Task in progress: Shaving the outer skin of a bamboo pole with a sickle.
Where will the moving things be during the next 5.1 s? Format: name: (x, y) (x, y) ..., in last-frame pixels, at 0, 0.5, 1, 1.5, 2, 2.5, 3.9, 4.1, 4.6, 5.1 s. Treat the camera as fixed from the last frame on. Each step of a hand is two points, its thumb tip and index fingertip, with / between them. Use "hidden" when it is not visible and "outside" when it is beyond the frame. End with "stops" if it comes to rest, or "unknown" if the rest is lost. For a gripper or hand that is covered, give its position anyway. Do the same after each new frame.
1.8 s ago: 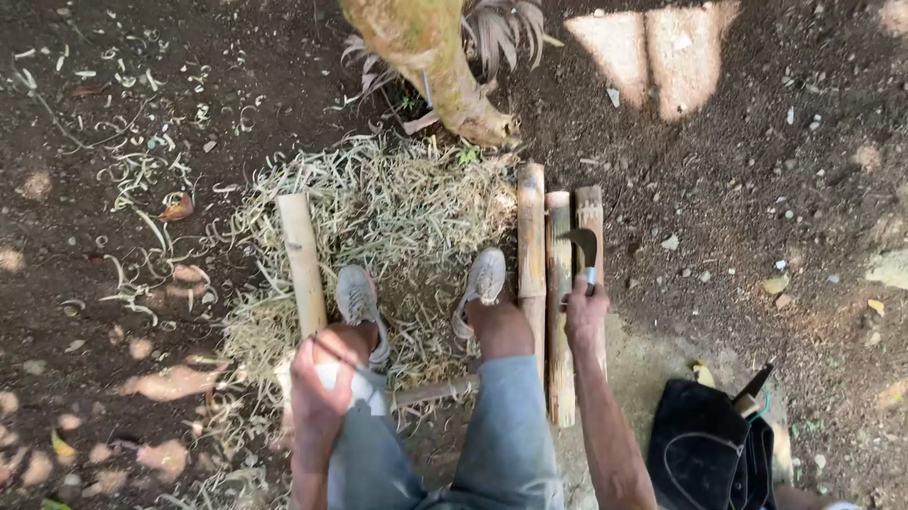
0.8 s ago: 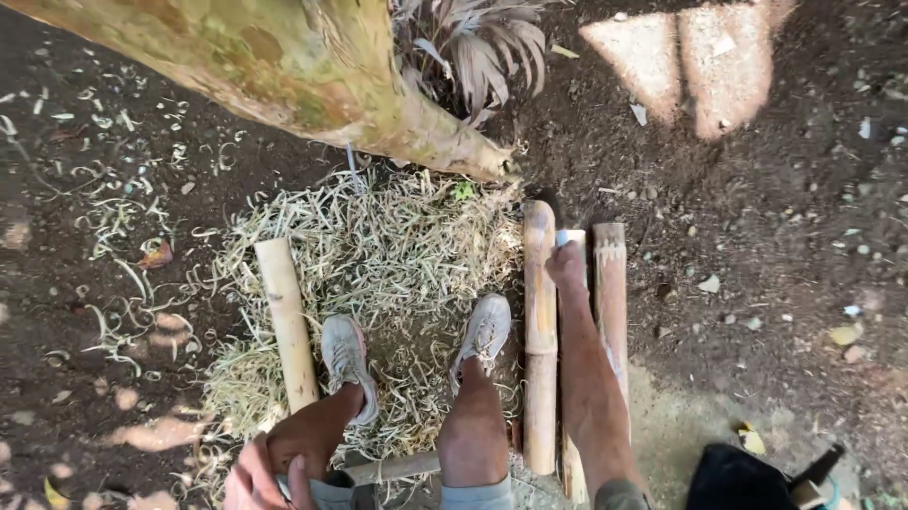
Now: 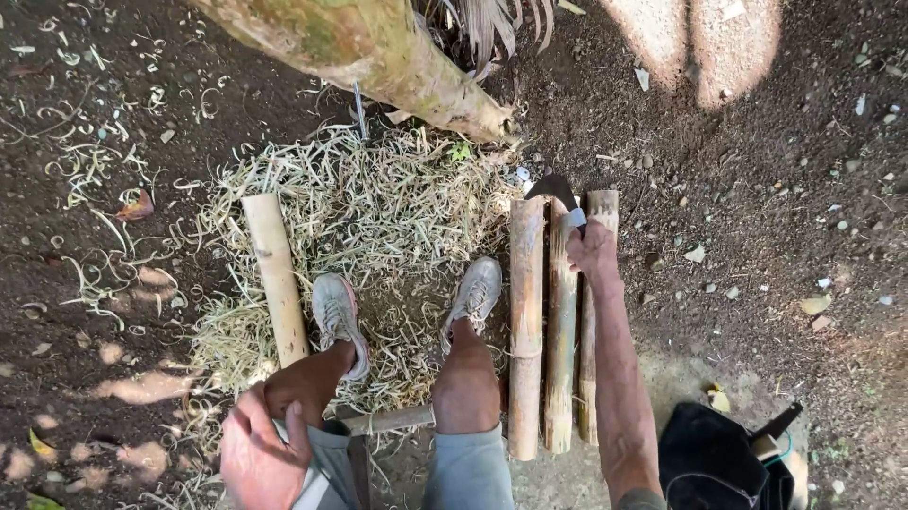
curved sickle: (566, 200) (610, 319) outside outside outside outside outside outside outside (449, 508)
green and tan bamboo pole: (526, 333) (511, 401) (544, 485) (546, 504) outside outside outside outside outside outside
left hand: (293, 403)/(255, 383) (451, 339)/(448, 305) (588, 441)/(547, 365) (579, 469)/(555, 403) (582, 496)/(564, 422) (572, 505)/(566, 421) outside/(516, 429) outside/(484, 451) (467, 480)/(379, 422) (433, 461)/(348, 415)
right hand: (573, 236)/(573, 233) (625, 387)/(620, 392) outside outside outside outside outside outside outside outside

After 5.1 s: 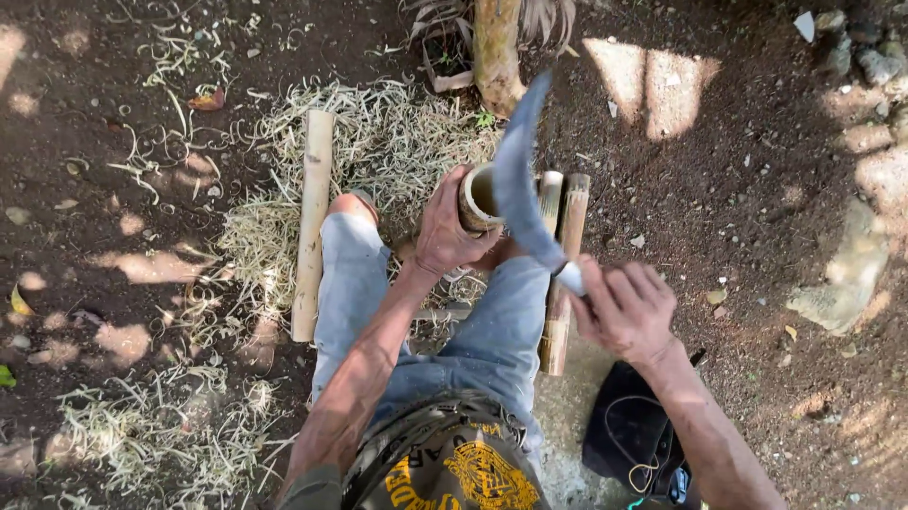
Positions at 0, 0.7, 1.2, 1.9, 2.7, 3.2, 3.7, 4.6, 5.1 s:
curved sickle: (525, 220) (559, 183) (540, 213) (537, 228) (520, 215) (528, 213) (520, 208) (552, 168) (538, 170)
green and tan bamboo pole: (468, 213) (479, 221) (475, 264) (456, 272) (444, 238) (444, 229) (436, 232) (338, 146) (301, 156)
left hand: (501, 224)/(468, 162) (493, 243)/(467, 186) (473, 296)/(476, 278) (414, 304)/(415, 303) (459, 270)/(422, 218) (417, 241)/(419, 226) (409, 205)/(426, 202) (269, 75)/(316, 64) (218, 107)/(269, 76)
right hand: (571, 283)/(586, 259) (514, 227)/(524, 230) (500, 264)/(509, 261) (497, 287)/(505, 287) (475, 274)/(494, 267) (483, 260)/(494, 262) (469, 267)/(484, 260) (449, 266)/(469, 239) (432, 276)/(453, 247)

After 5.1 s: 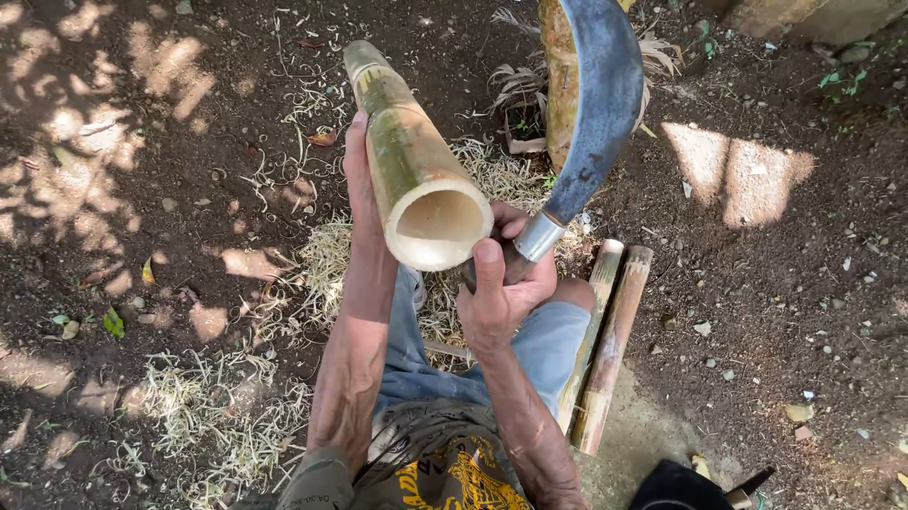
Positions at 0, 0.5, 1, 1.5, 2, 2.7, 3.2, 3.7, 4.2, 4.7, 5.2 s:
curved sickle: (585, 170) (556, 166) (636, 279) (624, 242) (583, 207) (636, 288) (620, 222) (550, 204) (545, 206) (584, 237) (595, 238)
green and tan bamboo pole: (406, 149) (388, 148) (396, 174) (361, 130) (429, 142) (385, 159) (393, 245) (367, 263) (373, 263) (383, 239) (349, 157)
left hand: (357, 116)/(395, 103) (342, 116)/(379, 103) (311, 101)/(351, 90) (386, 135)/(353, 104) (472, 176)/(414, 128) (349, 134)/(342, 112) (276, 185)/(310, 175) (285, 176)/(328, 166) (285, 181)/(328, 170) (269, 177)/(295, 165) (334, 134)/(292, 95)
right hand: (486, 246)/(507, 232) (476, 250)/(493, 231) (545, 332)/(572, 326) (608, 283)/(595, 285) (553, 251)/(558, 256) (615, 303)/(614, 313) (553, 288)/(563, 281) (462, 301)/(486, 278) (458, 290)/(485, 275) (560, 298)/(552, 289) (589, 276)/(584, 290)

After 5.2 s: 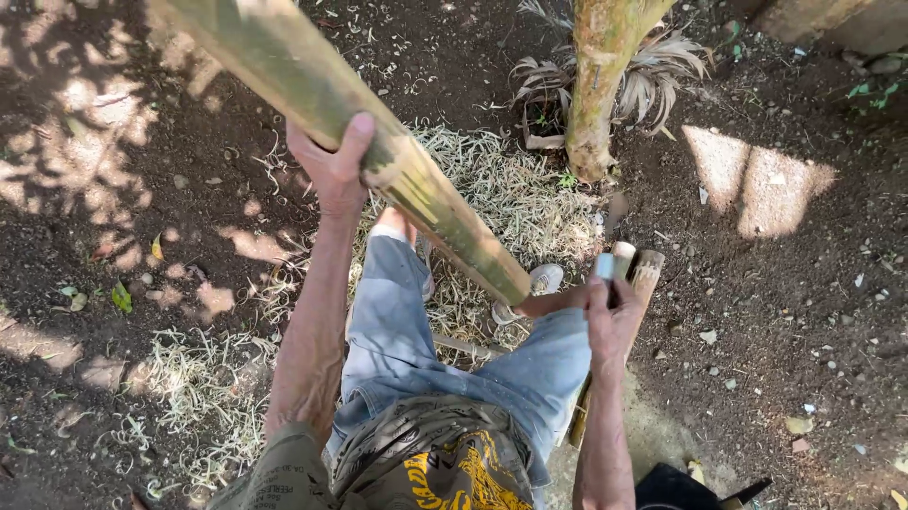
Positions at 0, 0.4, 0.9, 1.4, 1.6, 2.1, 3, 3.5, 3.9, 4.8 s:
curved sickle: (610, 241) (529, 184) (529, 213) (554, 245) (559, 274) (586, 227) (624, 211) (641, 202) (676, 198) (582, 283)
green and tan bamboo pole: (369, 142) (484, 122) (506, 159) (508, 151) (508, 125) (460, 154) (548, 273) (540, 264) (539, 249) (530, 257)
left hand: (356, 117)/(316, 75) (506, 171)/(459, 87) (524, 209)/(494, 135) (548, 125)/(512, 58) (553, 100)/(505, 28) (556, 192)/(507, 141) (537, 319)/(534, 263) (542, 317)/(520, 251) (517, 330)/(521, 276) (515, 333)/(515, 312)
right hand: (600, 279)/(595, 292) (545, 251)/(545, 254) (540, 270)/(550, 266) (528, 284)/(532, 277) (528, 285)/(535, 283) (567, 227)/(555, 221) (604, 203)/(586, 211) (610, 196)/(605, 204) (662, 229)/(642, 222) (575, 320)/(580, 306)

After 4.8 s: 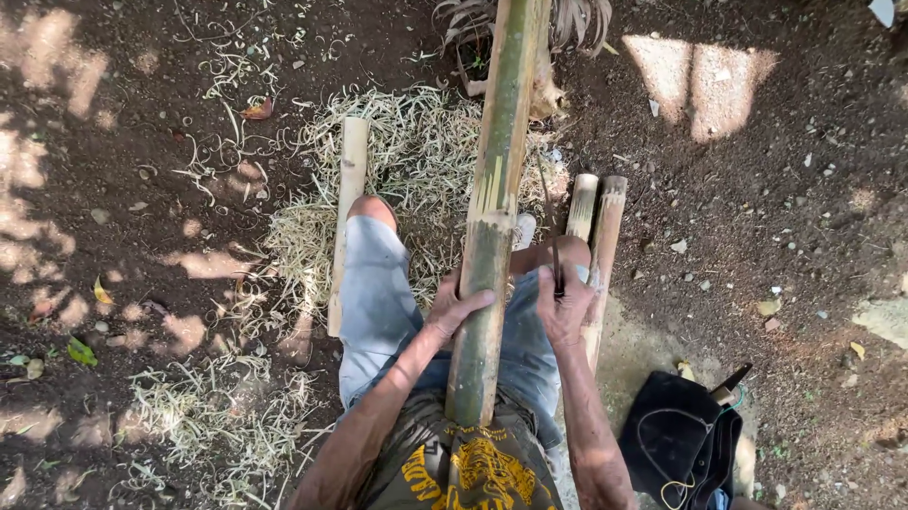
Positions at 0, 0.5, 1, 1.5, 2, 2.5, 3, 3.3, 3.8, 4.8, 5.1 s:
curved sickle: (550, 227) (550, 208) (588, 247) (563, 226) (480, 242) (487, 241) (489, 238) (494, 245) (497, 256) (496, 248) (492, 227)
left hand: (492, 295)/(490, 269) (502, 294)/(502, 279) (478, 295)/(461, 268) (421, 272)/(422, 259) (444, 195)/(447, 207) (462, 216)/(462, 215) (425, 161)/(430, 179) (429, 179)/(434, 193) (425, 203)/(431, 220) (429, 201)/(434, 207) (426, 188)/(432, 190)
right hand: (549, 266)/(552, 251) (563, 255)/(543, 235) (590, 283)/(563, 266) (580, 266)/(558, 249) (514, 247)/(523, 230) (524, 239)/(552, 219) (571, 211)/(588, 207) (591, 212)/(584, 211) (601, 218)/(585, 211) (589, 201)/(577, 204) (584, 184)/(572, 189)

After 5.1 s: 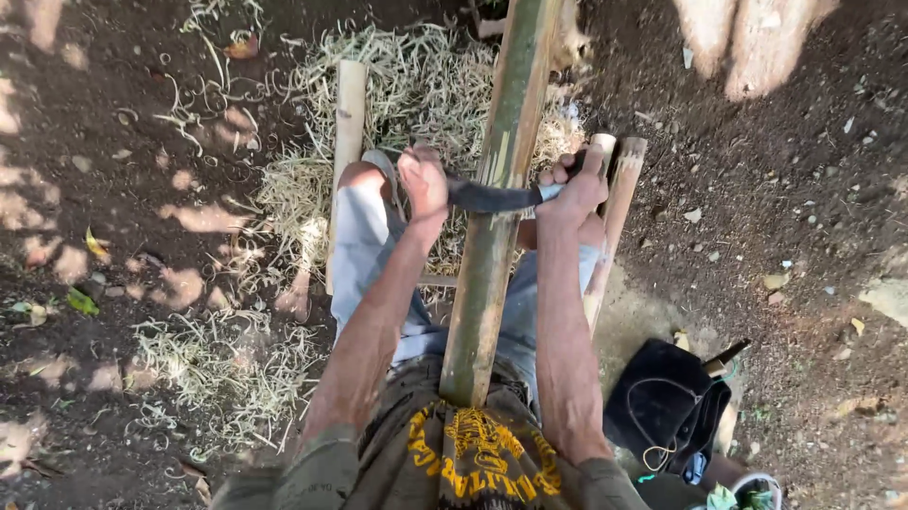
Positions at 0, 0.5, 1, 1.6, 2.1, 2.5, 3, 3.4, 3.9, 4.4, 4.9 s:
curved sickle: (495, 200) (487, 196) (484, 211) (483, 217) (483, 217) (489, 227) (493, 213) (493, 220) (494, 218) (497, 217) (501, 203)
left hand: (425, 154)/(431, 156) (512, 300)/(491, 264) (500, 301)/(491, 273) (505, 297)/(491, 265) (500, 297)/(486, 260) (427, 187)/(431, 204) (423, 163)/(431, 178) (424, 177)/(436, 191) (424, 177)/(435, 195) (428, 168)/(438, 183) (429, 160)/(442, 174)
right hand: (598, 156)/(584, 161) (598, 147)/(584, 152) (577, 162)/(571, 160) (584, 159)/(568, 163) (584, 169)/(572, 174) (589, 174)/(579, 179) (587, 163)/(577, 167) (586, 175)/(578, 174) (583, 169)/(575, 173) (586, 166)/(577, 173) (594, 153)/(586, 159)

